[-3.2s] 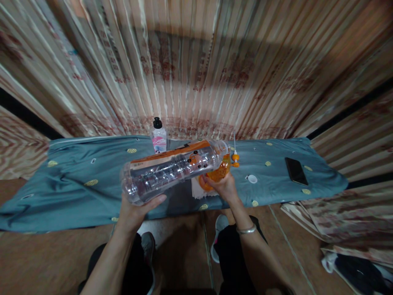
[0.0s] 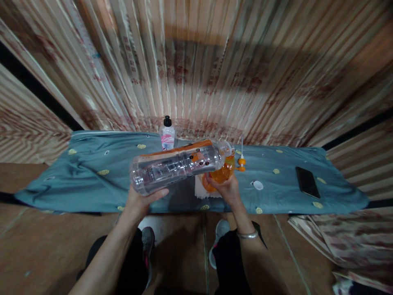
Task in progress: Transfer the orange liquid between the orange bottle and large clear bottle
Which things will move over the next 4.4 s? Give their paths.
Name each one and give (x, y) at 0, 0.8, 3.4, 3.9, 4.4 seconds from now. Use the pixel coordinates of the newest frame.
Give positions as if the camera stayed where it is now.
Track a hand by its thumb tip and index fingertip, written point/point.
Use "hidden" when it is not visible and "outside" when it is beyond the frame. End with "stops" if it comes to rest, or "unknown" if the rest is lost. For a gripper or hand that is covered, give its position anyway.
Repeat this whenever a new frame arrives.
left hand: (170, 189)/(159, 169) (169, 192)/(158, 171) (168, 187)/(162, 168) (168, 189)/(156, 191) (164, 190)/(161, 173)

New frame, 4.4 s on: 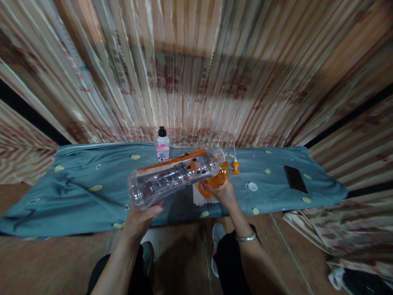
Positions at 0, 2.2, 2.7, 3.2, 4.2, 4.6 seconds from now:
left hand: (165, 203)/(160, 185) (159, 202)/(150, 194) (158, 203)/(152, 186) (159, 201)/(153, 174) (159, 200)/(151, 181) (159, 200)/(152, 190)

